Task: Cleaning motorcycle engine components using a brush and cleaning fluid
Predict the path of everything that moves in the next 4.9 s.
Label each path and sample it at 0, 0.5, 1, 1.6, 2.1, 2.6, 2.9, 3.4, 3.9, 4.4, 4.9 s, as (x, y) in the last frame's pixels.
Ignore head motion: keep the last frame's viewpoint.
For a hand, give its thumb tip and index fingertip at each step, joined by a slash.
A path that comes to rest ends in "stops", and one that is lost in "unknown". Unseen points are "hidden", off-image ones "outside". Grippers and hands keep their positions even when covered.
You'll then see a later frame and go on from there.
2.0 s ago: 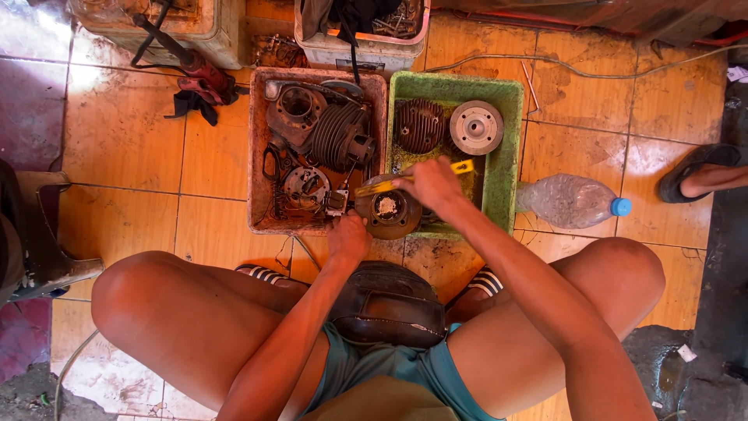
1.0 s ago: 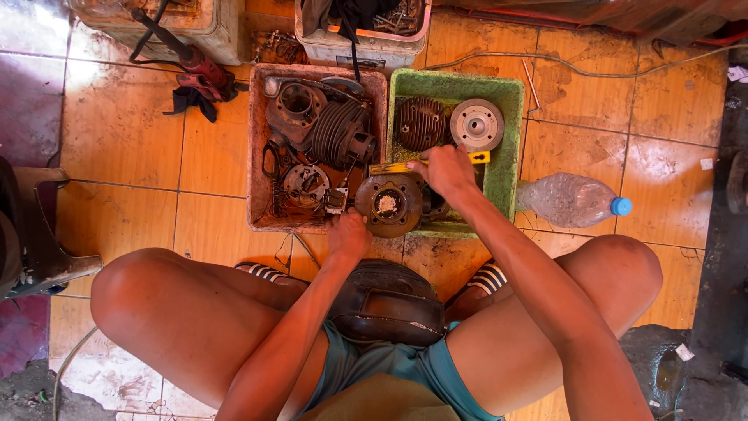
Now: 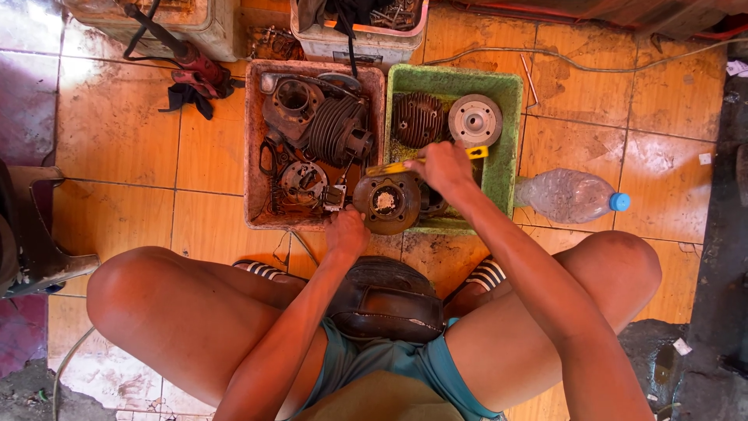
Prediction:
yellow-handled wire brush: (425, 163) (427, 160) (407, 178) (423, 163) (409, 175) (439, 173) (439, 177) (430, 189) (422, 184) (412, 183) (416, 168)
right hand: (408, 170)/(419, 165) (409, 169)/(419, 163) (389, 184)/(400, 181) (406, 173)/(416, 172) (395, 183)/(402, 180) (419, 177)/(441, 182) (424, 180)/(440, 187) (424, 185)/(443, 201) (419, 191)/(435, 201) (405, 189)/(421, 202) (396, 174)/(413, 170)

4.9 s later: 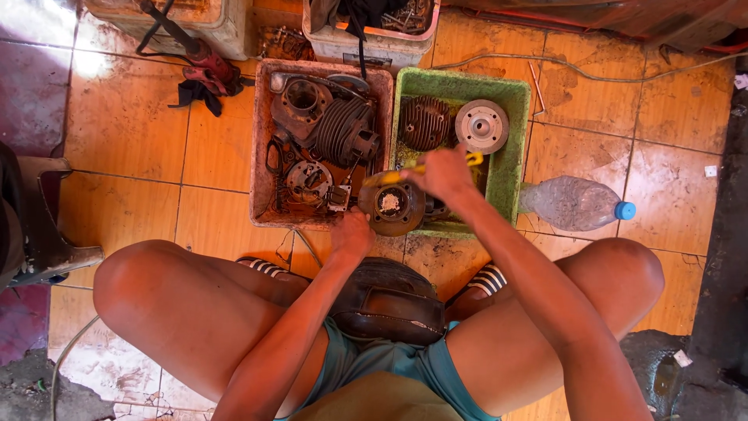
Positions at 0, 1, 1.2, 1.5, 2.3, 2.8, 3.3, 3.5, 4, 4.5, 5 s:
yellow-handled wire brush: (422, 171) (406, 172) (420, 161) (420, 161) (423, 163) (407, 173) (402, 175) (403, 169) (395, 178) (398, 182) (409, 173)
left hand: (369, 219)/(358, 224) (369, 217)/(358, 222) (368, 217)/(357, 222) (368, 221)/(357, 223) (370, 219)/(358, 224) (370, 220)/(357, 225) (343, 223)/(339, 226) (339, 220)/(336, 220) (341, 209)/(335, 214) stops
right hand: (402, 176)/(419, 172) (393, 184)/(406, 175) (404, 176)/(420, 167) (405, 172)/(418, 163) (407, 171)/(424, 162) (394, 181)/(406, 173) (389, 184)/(401, 175) (391, 179)/(404, 169) (388, 193)/(400, 184) (393, 195)/(407, 187) (395, 178)/(411, 175)

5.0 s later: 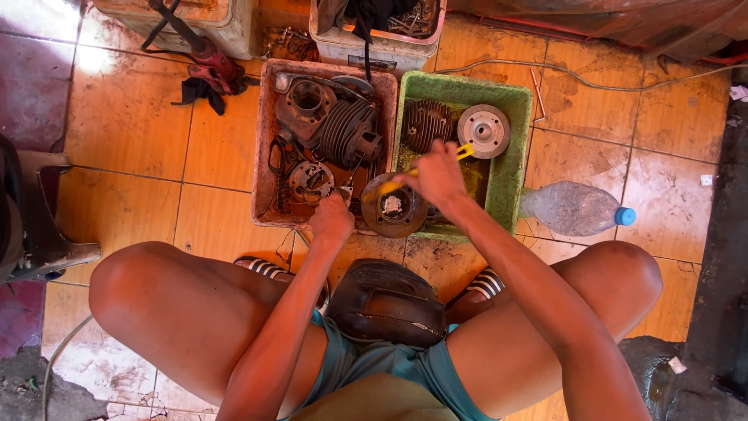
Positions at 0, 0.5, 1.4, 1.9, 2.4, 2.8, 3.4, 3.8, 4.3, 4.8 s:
yellow-handled wire brush: (418, 172) (428, 162) (409, 202) (411, 205) (399, 198) stops
clear plastic bottle with blue cap: (575, 209) (575, 209) (575, 209) (575, 209) (575, 209) (575, 209) (433, 162) (428, 181) (433, 200) (463, 233)
left hand: (349, 208)/(341, 213) (348, 207)/(341, 213) (361, 189)/(355, 180) (366, 190)/(362, 183) (370, 185)/(345, 169) (384, 198)/(361, 164) (433, 192)/(423, 133) (431, 188)/(416, 149) (416, 210)/(401, 181) (411, 218)/(414, 214)
right hand: (399, 179)/(414, 176) (408, 168)/(425, 166) (414, 216)/(416, 197) (417, 214)/(417, 195) (419, 201)/(429, 174) (486, 156)/(531, 112) (428, 179)/(443, 125) (417, 204)/(478, 128) (436, 212)/(449, 188) (424, 224)/(434, 205)

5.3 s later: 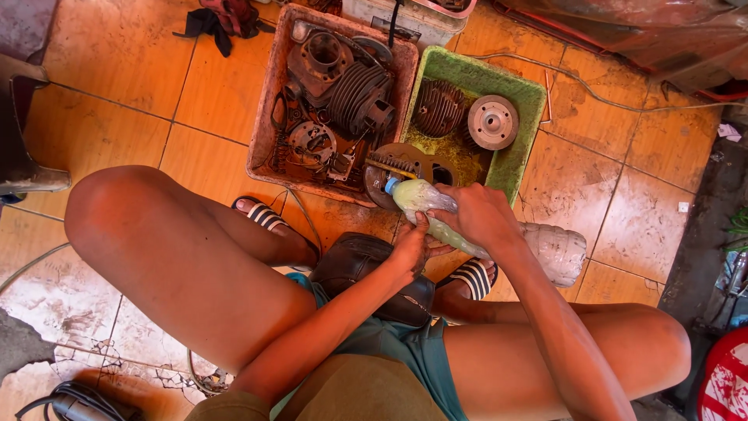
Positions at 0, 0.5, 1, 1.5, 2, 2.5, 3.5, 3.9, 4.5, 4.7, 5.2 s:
clear plastic bottle with blue cap: (486, 227) (485, 231) (511, 246) (511, 251) (521, 246) (533, 258) (504, 250) (494, 238) (543, 137) (517, 130) (501, 142)
left hand: (421, 209)/(429, 212) (423, 210)/(426, 209) (444, 232)/(452, 233) (447, 221)/(450, 222) (456, 210)/(457, 210) (468, 220)/(473, 227) (459, 222)/(437, 214) (481, 234)/(457, 204) (541, 152)/(550, 107) (515, 142)/(523, 104) (494, 158)/(498, 114)
right hand: (434, 213)/(436, 191) (437, 213)/(439, 190) (454, 230)/(453, 212) (463, 226)/(465, 205) (477, 214)/(483, 193) (487, 228)/(490, 207) (480, 236)/(482, 208) (498, 242)/(514, 245) (547, 165)/(566, 154) (519, 154)/(537, 142) (500, 157)/(536, 137)

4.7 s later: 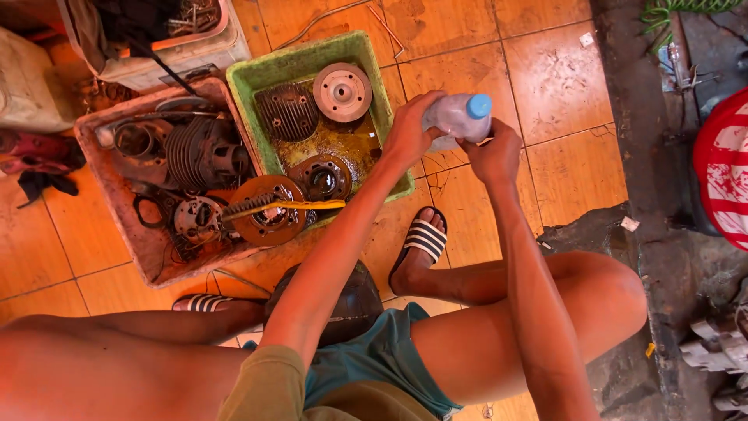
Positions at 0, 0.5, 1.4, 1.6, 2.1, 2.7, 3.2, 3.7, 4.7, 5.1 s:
yellow-handled wire brush: (280, 205) (280, 205) (389, 205) (398, 201) (431, 185) (388, 178) (373, 202) (385, 198) (375, 207) (387, 209)
clear plastic bottle with blue cap: (452, 120) (443, 134) (556, 198) stops
round-faced metal engine cylinder with bolt holes: (269, 210) (269, 210) (269, 210) (269, 210) (375, 193) (373, 198) (371, 193) stops
left hand: (450, 132)/(448, 95) (439, 151)/(432, 107) (356, 195)/(333, 174) (348, 182)/(324, 169) (362, 199)/(339, 180) (323, 194)/(321, 186) (310, 186)/(309, 180) (313, 185)/(312, 182) (331, 189)/(343, 181) (338, 180)/(343, 176)
right hand: (460, 142)/(475, 128) (443, 149)/(475, 123) (408, 219)/(417, 192) (406, 216)/(415, 199) (438, 198)/(435, 188) (402, 207)/(391, 195) (388, 230)/(383, 225) (388, 218)/(389, 212) (386, 234)/(380, 223) (397, 221)/(400, 208)

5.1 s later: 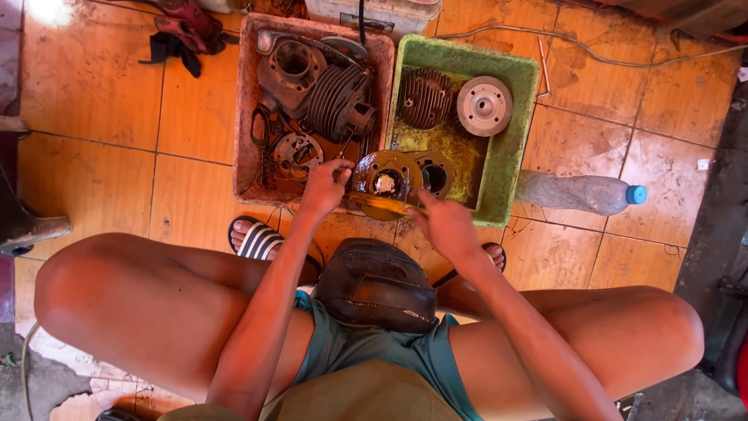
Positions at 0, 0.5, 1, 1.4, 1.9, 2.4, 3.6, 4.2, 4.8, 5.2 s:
yellow-handled wire brush: (406, 209) (396, 217) (419, 219) (442, 210) (437, 203) (425, 205) (429, 210) (447, 200) (443, 199) (449, 196)
left hand: (349, 171)/(355, 166) (360, 174)/(355, 168) (358, 175)/(353, 170) (358, 175)/(353, 169) (359, 174)/(353, 169) (366, 183)/(353, 162) stops
right hand: (411, 215)/(415, 202) (390, 222)/(409, 230) (409, 224)/(426, 226) (430, 210)/(455, 212) (426, 209)/(444, 206) (412, 211)/(428, 205) (416, 215)/(429, 213) (435, 208)/(445, 199) (434, 207)/(445, 202) (438, 201)/(450, 200)

